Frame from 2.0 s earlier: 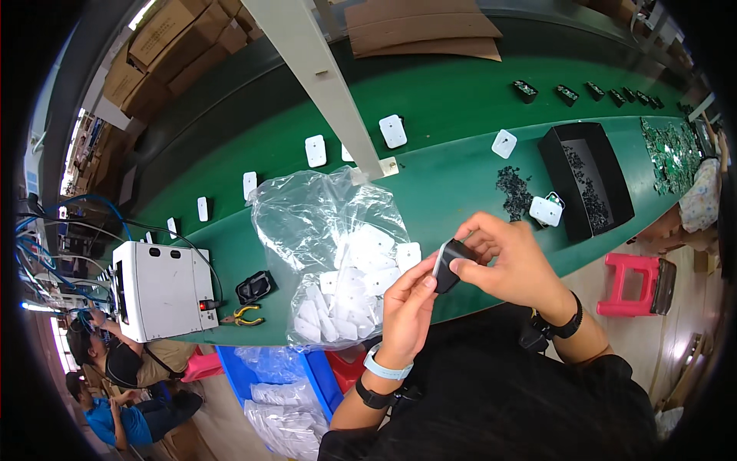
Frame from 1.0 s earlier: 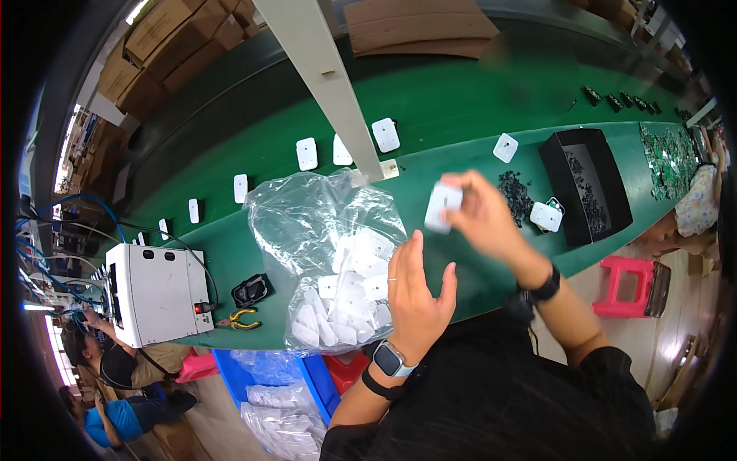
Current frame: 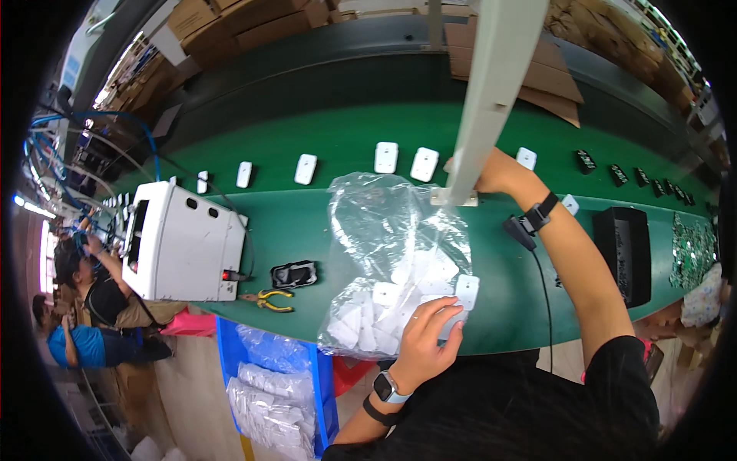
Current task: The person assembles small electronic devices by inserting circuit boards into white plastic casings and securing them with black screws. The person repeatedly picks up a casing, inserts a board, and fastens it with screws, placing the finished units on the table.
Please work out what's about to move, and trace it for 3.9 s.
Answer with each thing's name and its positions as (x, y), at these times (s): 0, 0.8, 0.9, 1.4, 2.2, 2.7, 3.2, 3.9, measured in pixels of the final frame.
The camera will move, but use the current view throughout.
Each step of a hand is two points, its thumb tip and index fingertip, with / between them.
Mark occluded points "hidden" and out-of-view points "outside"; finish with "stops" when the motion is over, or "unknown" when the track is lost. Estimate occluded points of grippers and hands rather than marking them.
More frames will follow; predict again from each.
black device with white cover: (450, 165) (542, 304) (558, 320) (568, 342) (570, 353) (569, 356) (564, 336) (532, 169)
left hand: (458, 322)/(458, 308) (496, 298)/(506, 273) (503, 309)/(510, 279) (507, 337)/(507, 292) (516, 342)/(511, 291) (506, 351)/(508, 309) (493, 328)/(496, 294) (441, 316)/(439, 305)
right hand: (466, 183)/(453, 168) (530, 326)/(514, 300) (533, 342)/(522, 313) (527, 357)/(531, 308) (520, 361)/(526, 317) (516, 357)/(528, 320) (513, 339)/(516, 319) (524, 167)/(529, 153)

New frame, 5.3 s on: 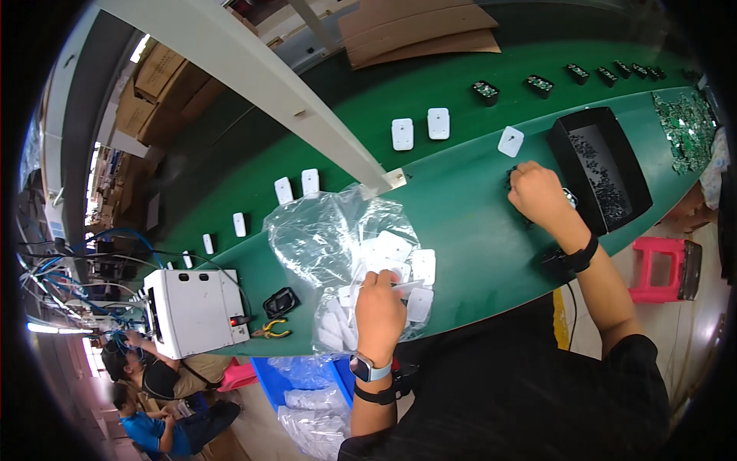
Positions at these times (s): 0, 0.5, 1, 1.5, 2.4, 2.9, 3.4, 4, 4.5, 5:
white plastic cover: (404, 286) (434, 300) (449, 298) (457, 301) (449, 293) (438, 287) (411, 303) (448, 276) (456, 285) (454, 290)
black casing with circuit board: (485, 92) (485, 92) (485, 92) hidden hidden hidden (462, 98) (466, 303) (460, 299) (460, 298)
left hand: (395, 294)/(393, 282) (421, 305)/(427, 297) (457, 314)/(430, 275) (462, 317)/(445, 273) (450, 305)/(445, 276) (439, 289)/(438, 275) (408, 306)/(410, 293) (441, 283)/(447, 265) (441, 301)/(449, 281) (451, 316)/(450, 294)
right hand: (517, 192)/(520, 186) (479, 291)/(483, 285) (478, 299)/(482, 291) (478, 310)/(482, 299) (463, 297)/(459, 282) (468, 276)/(457, 243) (461, 100)/(459, 93) (477, 296)/(479, 275) (469, 294)/(474, 270) (469, 297)/(474, 277)

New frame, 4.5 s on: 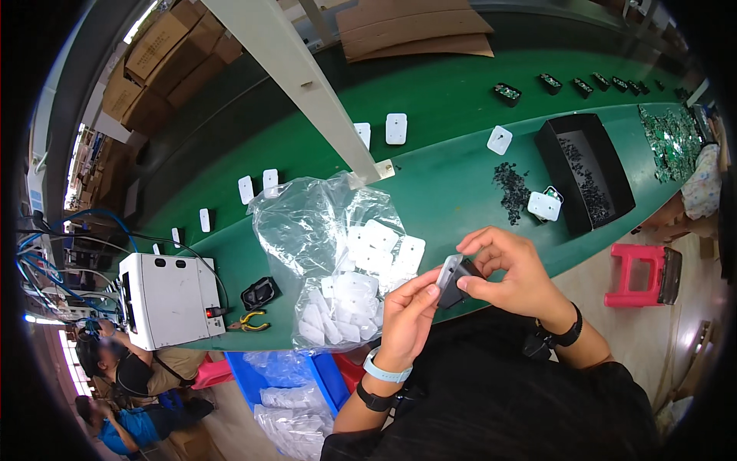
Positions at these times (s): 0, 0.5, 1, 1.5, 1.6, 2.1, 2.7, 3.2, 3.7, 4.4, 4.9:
white plastic cover: (448, 274) (447, 278) (436, 177) (432, 119) (423, 121) stops
black casing with circuit board: (458, 284) (459, 281) (444, 178) hidden hidden hidden hidden hidden hidden hidden hidden
white plastic cover: hidden hidden hidden hidden hidden (386, 237) (378, 236) (380, 239) (379, 257) (366, 277) (398, 277)
left hand: (432, 290)/(441, 270) (443, 305)/(443, 282) (420, 262)/(400, 249) (398, 279)/(391, 266) (395, 279)/(389, 264) (393, 252)/(378, 229) (381, 249)/(371, 225) (384, 247)/(379, 228) (378, 258)/(369, 240) (381, 284)/(356, 272) (409, 287)/(386, 266)
right hand: (463, 282)/(468, 258) (463, 285)/(469, 264) (435, 174)/(436, 157) (432, 113)/(436, 95) (430, 102)/(434, 79) (599, 394)/(600, 400) (607, 399)/(616, 395) outside outside outside (529, 158)/(528, 159)

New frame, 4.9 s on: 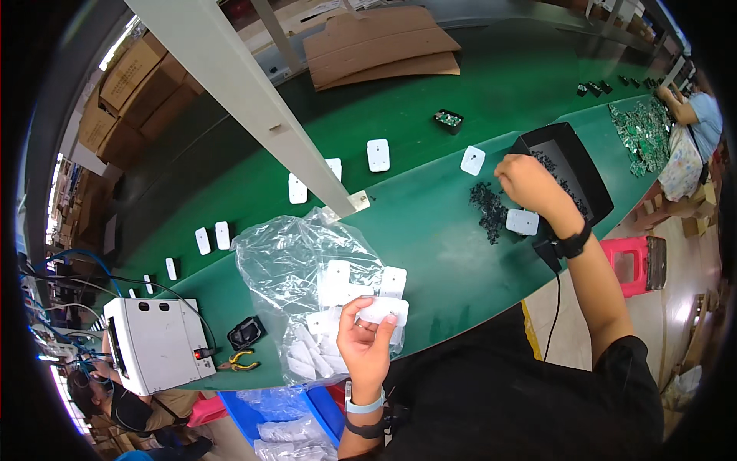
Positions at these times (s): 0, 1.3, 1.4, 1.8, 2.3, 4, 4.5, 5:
white plastic cover: (382, 310) (425, 310) (426, 315) (435, 318) (443, 320) (448, 311) (392, 304) (389, 290)
black casing with circuit board: (448, 121) (448, 121) (448, 121) (448, 121) (448, 121) (448, 121) (424, 129) (431, 198)
left hand: (394, 319)/(369, 300) (437, 322)/(402, 286) (439, 326)/(403, 289) (441, 332)/(409, 289) (450, 328)/(429, 296) (445, 318)/(438, 295) (389, 306)/(396, 296) (377, 299)/(392, 284)
right hand: (503, 176)/(502, 177) (465, 312)/(468, 303) (461, 316)/(463, 311) (465, 327)/(468, 321) (473, 322)/(481, 318) (464, 310)/(468, 301) (426, 155)/(434, 136) (453, 210)/(455, 179)

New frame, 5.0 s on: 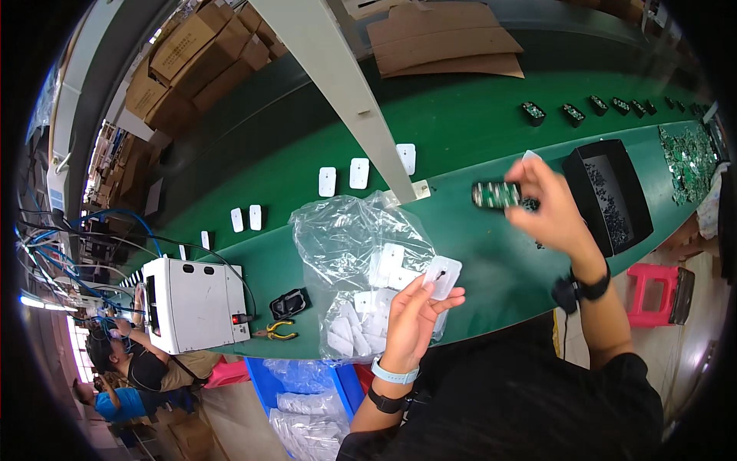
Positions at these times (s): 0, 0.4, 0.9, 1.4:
white plastic cover: (441, 277) (467, 285) (479, 310) (482, 321)
black casing with circuit board: (496, 195) (513, 303) (494, 323) (495, 332)
left hand: (429, 284)/(444, 272) (449, 292)/(465, 270) (468, 330)/(472, 302) (481, 340)/(480, 315)
right hand: (511, 209)/(516, 180) (516, 307)/(518, 284) (496, 323)/(495, 294) (494, 336)/(492, 310)

